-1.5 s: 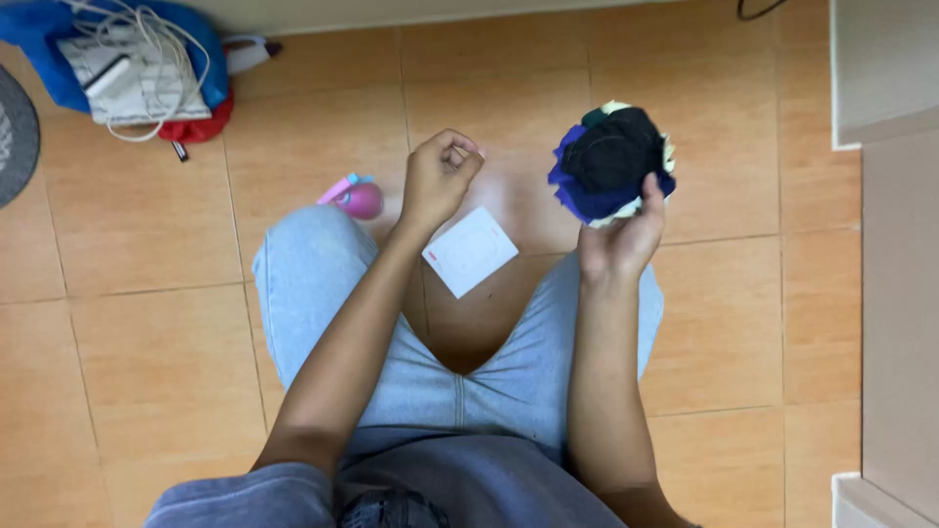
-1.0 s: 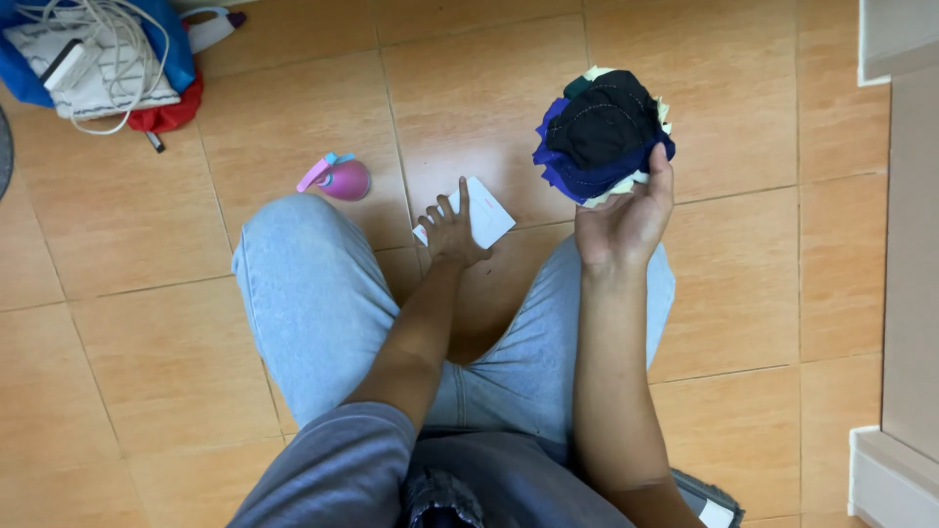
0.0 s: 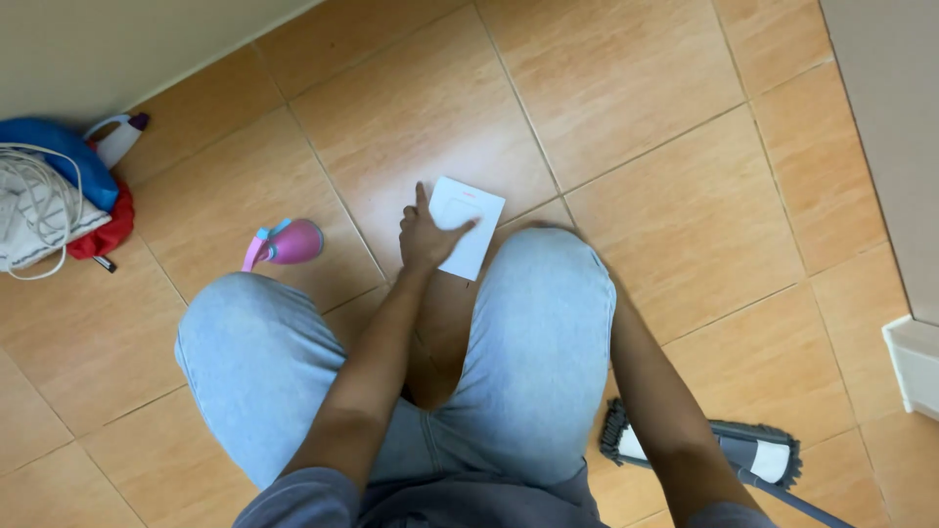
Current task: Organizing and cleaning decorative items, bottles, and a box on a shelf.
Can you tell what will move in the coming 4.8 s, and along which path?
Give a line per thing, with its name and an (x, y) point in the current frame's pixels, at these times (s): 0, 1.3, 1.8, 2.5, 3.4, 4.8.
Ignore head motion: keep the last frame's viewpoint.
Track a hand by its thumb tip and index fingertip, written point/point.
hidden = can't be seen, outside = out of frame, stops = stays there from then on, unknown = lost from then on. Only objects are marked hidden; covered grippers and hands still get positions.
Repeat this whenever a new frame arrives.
white product box: (464, 227) (692, 332) outside outside outside hidden
black, blue and pale green cleaning cloth: hidden (790, 469) outside outside hidden outside
left hand: (478, 235)/(413, 177) (643, 300)/(619, 250) outside outside outside unknown
right hand: (556, 205)/(555, 210) (697, 444)/(796, 412) outside outside unknown

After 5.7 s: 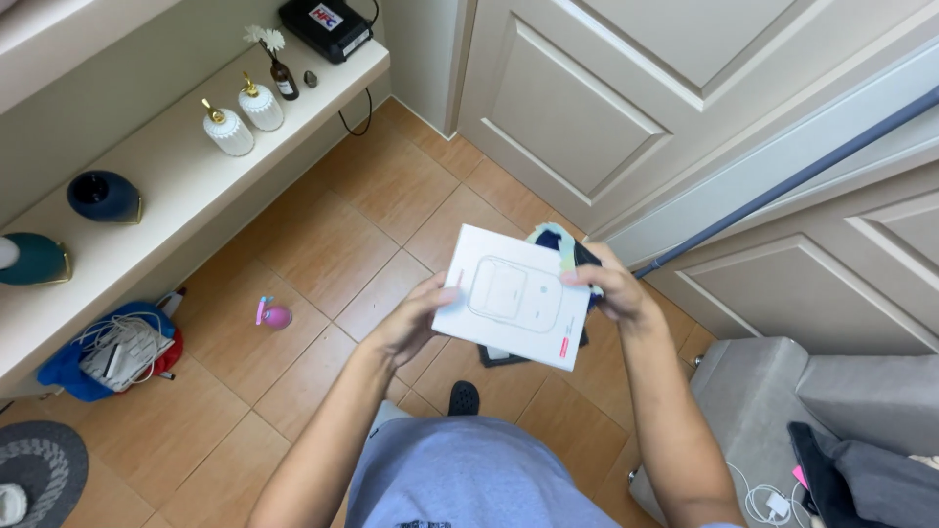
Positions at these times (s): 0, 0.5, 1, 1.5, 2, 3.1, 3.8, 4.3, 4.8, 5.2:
white product box: (514, 296) (453, 247) (408, 230) (454, 269) (469, 283) (422, 279) (390, 316) (433, 317) (451, 266) (472, 292)
black, blue and pale green cleaning cloth: (565, 255) (537, 290) (485, 247) (525, 200) (542, 316) (473, 264) (442, 255) (479, 250) (509, 309) (524, 245)
left hand: (448, 291)/(476, 290) (396, 251)/(419, 227) (354, 249)/(374, 226) (343, 249)/(414, 237) (447, 275)/(468, 248) (399, 275)/(434, 262) (367, 289)/(408, 266) (411, 287)/(445, 276) (427, 259)/(455, 237) (447, 284)/(476, 267)
right hand: (570, 273)/(548, 261) (533, 311)/(527, 271) (486, 258)/(466, 230) (495, 239)/(514, 195) (563, 353)/(539, 286) (499, 291)/(474, 235) (438, 238)/(406, 230) (494, 244)/(444, 233) (520, 347)/(515, 282) (545, 272)/(529, 208)

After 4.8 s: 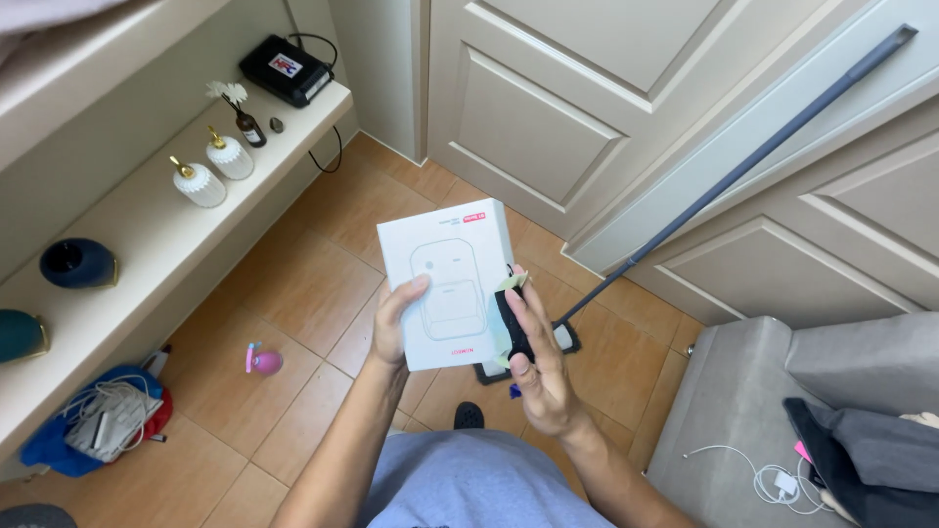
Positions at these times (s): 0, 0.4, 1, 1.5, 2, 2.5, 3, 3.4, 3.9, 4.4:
white product box: (448, 286) (471, 310) (420, 317) (357, 273) (373, 314) (457, 326) (507, 297) (428, 283) (376, 281) (336, 276)
black, blue and pale green cleaning cloth: (509, 323) (517, 258) (454, 221) (434, 284) (431, 242) (499, 239) (578, 246) (503, 323) (385, 219) (329, 269)
left hand: (423, 281)/(448, 257) (445, 304)/(471, 284) (388, 300)/(417, 276) (316, 279)/(328, 246) (325, 291)/(345, 261) (400, 302)/(415, 276) (431, 333)/(444, 306) (389, 306)/(409, 272) (342, 304)/(355, 276) (312, 303)/(317, 279)
right hand: (525, 359)/(512, 294) (540, 282)/(517, 221) (481, 216)/(442, 198) (395, 301)/(445, 261) (414, 280)/(436, 216) (540, 268)/(501, 209) (548, 264)/(524, 236) (495, 360)/(489, 304) (373, 261)/(374, 203) (324, 307)/(321, 261)

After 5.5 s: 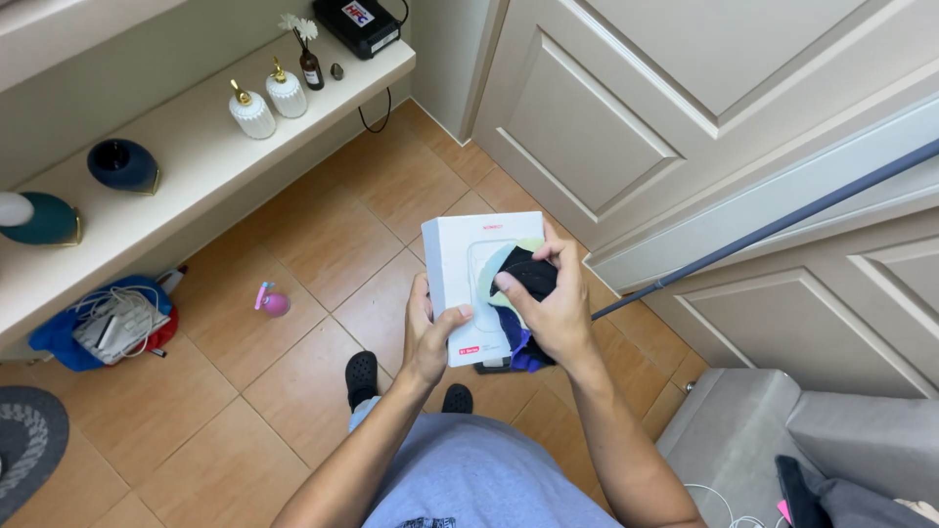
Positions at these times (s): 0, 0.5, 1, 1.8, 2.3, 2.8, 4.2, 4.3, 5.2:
white product box: (484, 287) (471, 289) (416, 261) (415, 267) (478, 304) (500, 342) (428, 268) (431, 264) (492, 287)
black, blue and pale green cleaning cloth: (522, 290) (516, 283) (456, 275) (415, 282) (493, 248) (483, 279) (495, 215) (508, 217) (573, 326)
left hand: (464, 307)/(454, 280) (451, 313)/(437, 273) (387, 283)/(387, 235) (389, 281)/(395, 251) (454, 322)/(448, 293) (473, 344)/(472, 312) (381, 244)/(416, 239) (376, 239)/(416, 236) (436, 303)/(443, 265)
right hand: (502, 279)/(535, 255) (490, 283)/(522, 206) (425, 261)/(474, 191) (391, 254)/(432, 194) (481, 276)/(473, 230) (471, 283)/(444, 258) (478, 242)/(483, 206) (511, 250)/(501, 221) (590, 312)/(572, 270)

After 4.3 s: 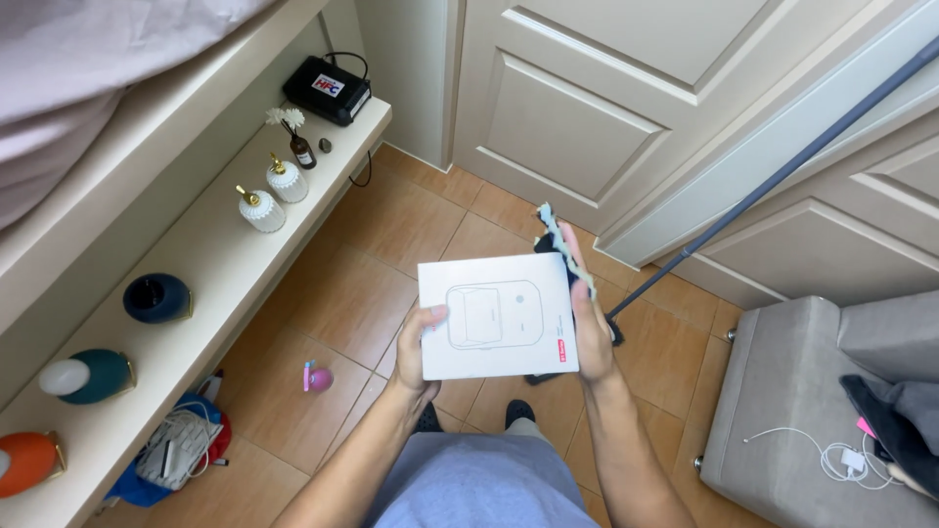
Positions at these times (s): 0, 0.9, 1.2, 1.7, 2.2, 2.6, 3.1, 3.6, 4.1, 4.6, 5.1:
white product box: (497, 315) (568, 325) (601, 330) (482, 305) (420, 283) (451, 270) (545, 319) (541, 368) (509, 397) (486, 389) (448, 342)
black, blue and pale green cleaning cloth: (562, 252) (652, 338) (674, 272) (552, 339) (501, 330) (502, 346) (626, 292) (622, 415) (523, 296) (476, 303) (455, 299)
left hand: (444, 309)/(472, 291) (525, 358)/(511, 314) (477, 366)/(538, 340) (463, 325)/(466, 288) (402, 311)/(426, 284) (441, 314)/(460, 288) (535, 336)/(531, 306) (526, 345)/(578, 327) (494, 354)/(587, 378) (441, 374)/(486, 367) (443, 351)/(434, 319)
right hand: (579, 286)/(552, 256) (668, 322)/(631, 282) (658, 293)/(633, 256) (574, 400)/(566, 312) (513, 367)/(507, 290) (497, 381)/(499, 317) (594, 353)/(584, 277) (635, 494)/(629, 394) (559, 348)/(501, 297) (488, 340)/(475, 332) (442, 346)/(450, 284)

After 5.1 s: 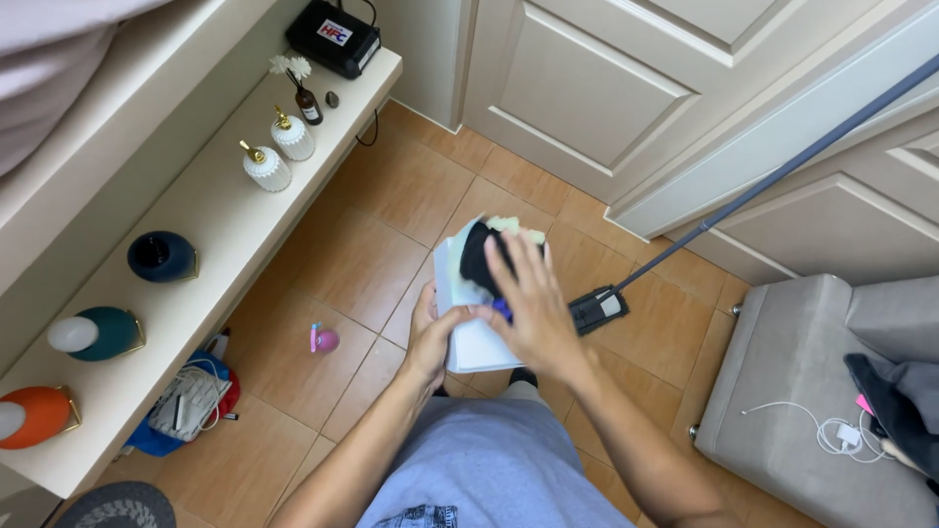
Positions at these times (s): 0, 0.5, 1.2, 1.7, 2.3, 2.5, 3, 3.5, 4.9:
white product box: (478, 305) (528, 304) (633, 341) (632, 309) (597, 292) (568, 308) (434, 313) (348, 269) (257, 210)
black, blue and pale green cleaning cloth: (491, 260) (541, 240) (613, 258) (695, 320) (647, 336) (643, 317) (520, 325) (426, 304) (311, 230)
left hand: (475, 314)/(463, 281) (518, 311)/(495, 280) (625, 359)/(589, 317) (650, 340)/(576, 316) (606, 351)/(526, 297) (554, 362)/(516, 308) (409, 350)/(430, 332) (337, 327)/(275, 287) (261, 219)/(221, 214)
right hand: (476, 307)/(488, 243) (541, 281)/(539, 226) (622, 260)/(610, 277) (711, 324)/(667, 300) (657, 318)/(621, 325) (650, 255)/(608, 300) (489, 282)/(474, 297) (411, 260)/(398, 269) (292, 209)/(287, 197)

